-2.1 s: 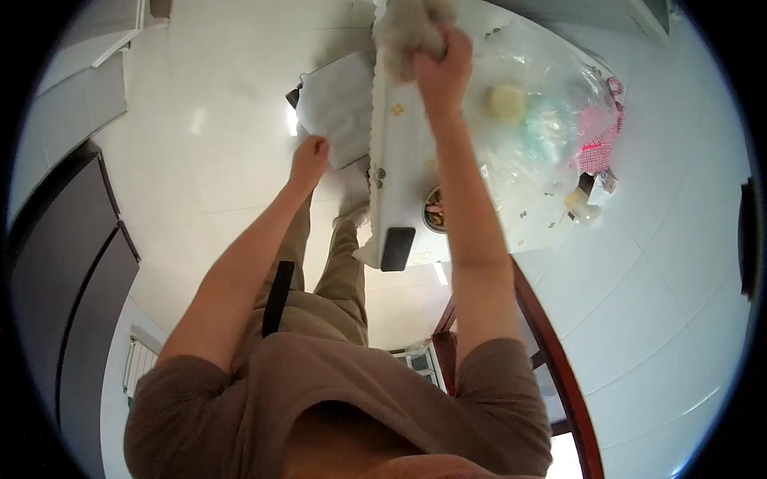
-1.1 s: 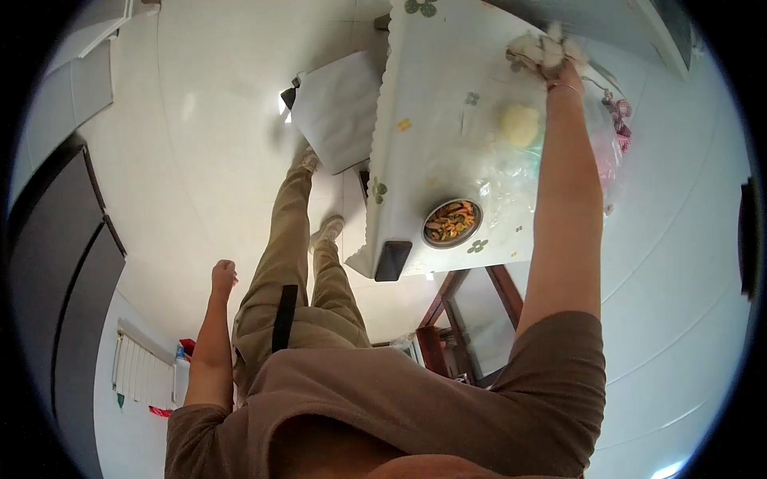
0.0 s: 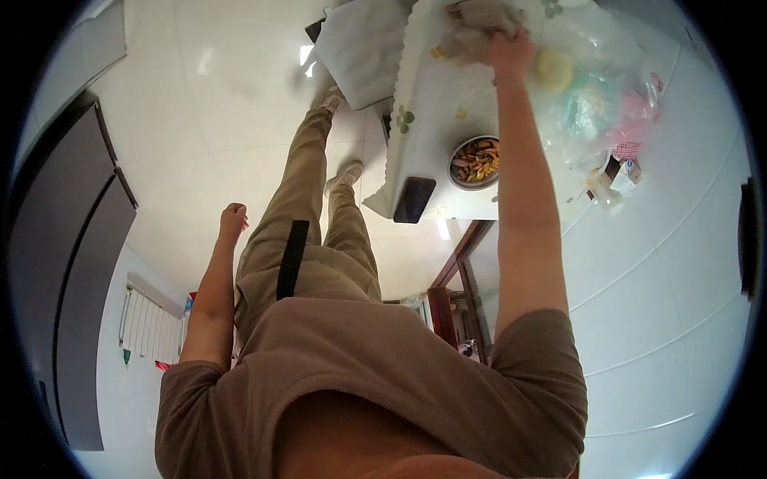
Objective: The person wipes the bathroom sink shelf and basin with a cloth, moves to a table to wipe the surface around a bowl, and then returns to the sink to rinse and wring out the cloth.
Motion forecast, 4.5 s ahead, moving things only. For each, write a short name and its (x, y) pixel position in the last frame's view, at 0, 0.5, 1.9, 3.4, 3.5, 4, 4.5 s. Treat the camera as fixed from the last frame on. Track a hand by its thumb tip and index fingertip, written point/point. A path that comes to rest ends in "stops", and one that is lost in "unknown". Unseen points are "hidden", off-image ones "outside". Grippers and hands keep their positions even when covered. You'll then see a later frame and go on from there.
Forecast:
beige cleaning cloth: (482, 26) (471, 38) hidden (438, 89) (437, 90) (466, 98) (507, 95)
clear plastic bag of food: (587, 98) (587, 98) (587, 98) (587, 98) (569, 109) (577, 100) (580, 93)
right hand: (499, 23)/(509, 18) (484, 44)/(496, 40) unknown

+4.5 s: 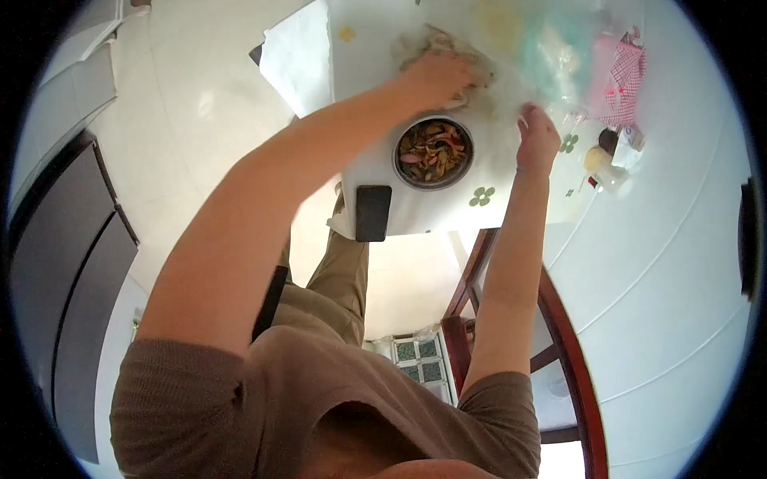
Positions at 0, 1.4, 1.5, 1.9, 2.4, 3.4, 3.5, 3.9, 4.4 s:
beige cleaning cloth: (446, 66) (420, 12) (425, 9) outside outside outside outside outside outside
clear plastic bag of food: (545, 54) (567, 66) (568, 69) (564, 72) (562, 78) (557, 67) stops
left hand: (452, 86)/(470, 75) (436, 20)/(443, 15) outside outside outside outside outside outside outside
right hand: (540, 107)/(534, 101) (507, 46)/(515, 41) (507, 46)/(514, 41) (508, 46)/(517, 40) (506, 52)/(517, 42) (440, 6)/outside stops

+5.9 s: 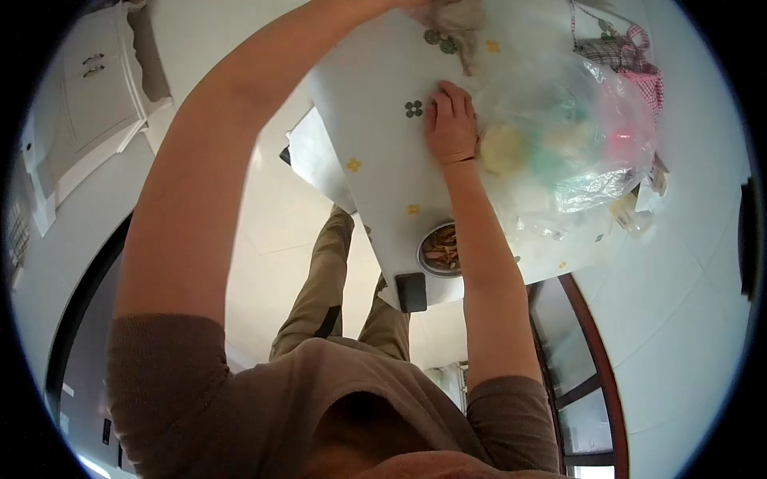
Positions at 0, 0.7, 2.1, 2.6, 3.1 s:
beige cleaning cloth: (455, 22) (363, 45) (296, 69) hidden hidden
left hand: outside (340, 50)/(351, 39) (298, 34)/(299, 32) (327, 46)/(304, 14) (326, 39)/(311, 11)

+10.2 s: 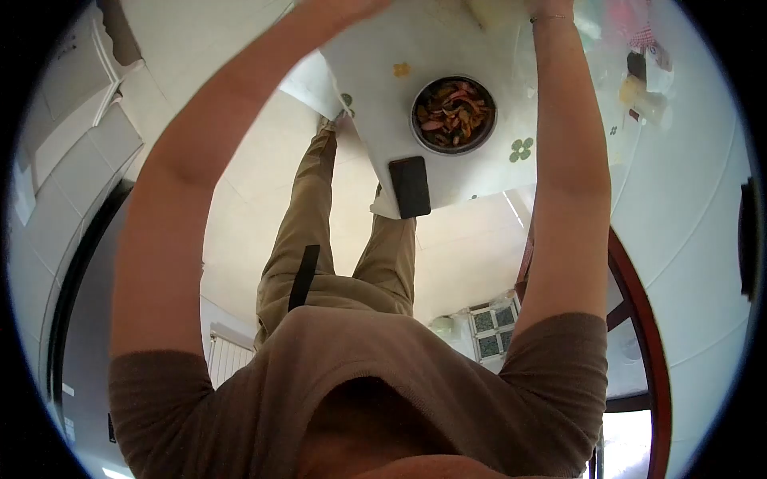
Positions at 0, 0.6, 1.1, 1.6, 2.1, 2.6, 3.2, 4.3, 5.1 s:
beige cleaning cloth: hidden (433, 50) (412, 56) (390, 63) (368, 71) (444, 106) (432, 82) (471, 111) (451, 106)
metal bowl of food: (453, 115) (453, 115) (457, 116) (536, 92) (527, 90) hidden hidden (537, 63) (537, 63)
black smartphone: (410, 186) (410, 186) (410, 186) (410, 186) (410, 186) (410, 186) (406, 181) (567, 183) (673, 125)
left hand: outside (415, 50)/(418, 43) (417, 53)/(418, 45) (428, 52)/(434, 45) (378, 70)/(389, 59) (420, 115)/(421, 110) (454, 105)/(461, 97) (512, 130)/(527, 118) (470, 122)/(478, 107)
right hand: outside (525, 98)/(535, 87) (482, 135)/(478, 137) (554, 93)/(548, 91) (546, 85)/(540, 81) (443, 174)/(464, 157) (405, 200)/(433, 178) (549, 193)/(563, 181) (657, 124)/(677, 125)

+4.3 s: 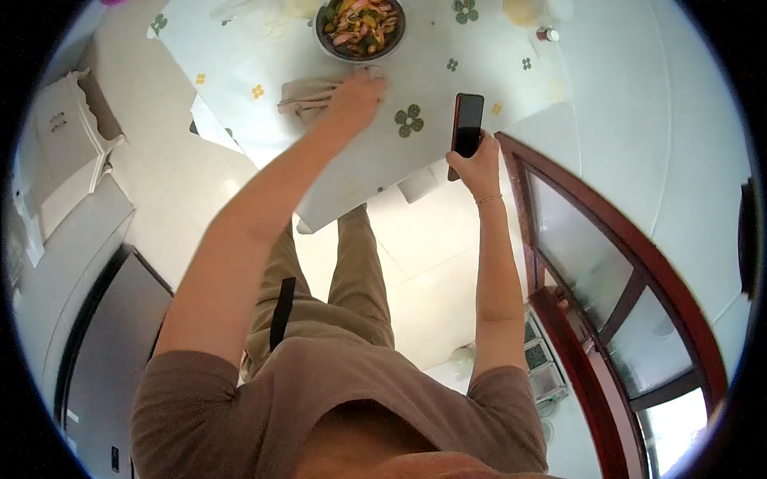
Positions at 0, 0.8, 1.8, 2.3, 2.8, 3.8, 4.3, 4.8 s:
beige cleaning cloth: (319, 98) (307, 103) (393, 105) (329, 149) (336, 137) (351, 112) (288, 270) (269, 354)
black smartphone: (466, 129) (562, 1) stops
left hand: (372, 99)/(386, 81) (332, 111)/(335, 94) (442, 99)/(446, 90) (329, 166)/(346, 154) (239, 76)/(241, 65) (342, 149)/(344, 142) (283, 266)/(282, 257) (264, 355)/(259, 340)
right hand: (451, 151)/(470, 134) (549, 14)/(579, 7) (491, 191)/(498, 173) (433, 270)/(436, 259) (397, 267)/(398, 260) (443, 268)/(444, 261) (398, 280)/(400, 269) (282, 345)/(281, 332)

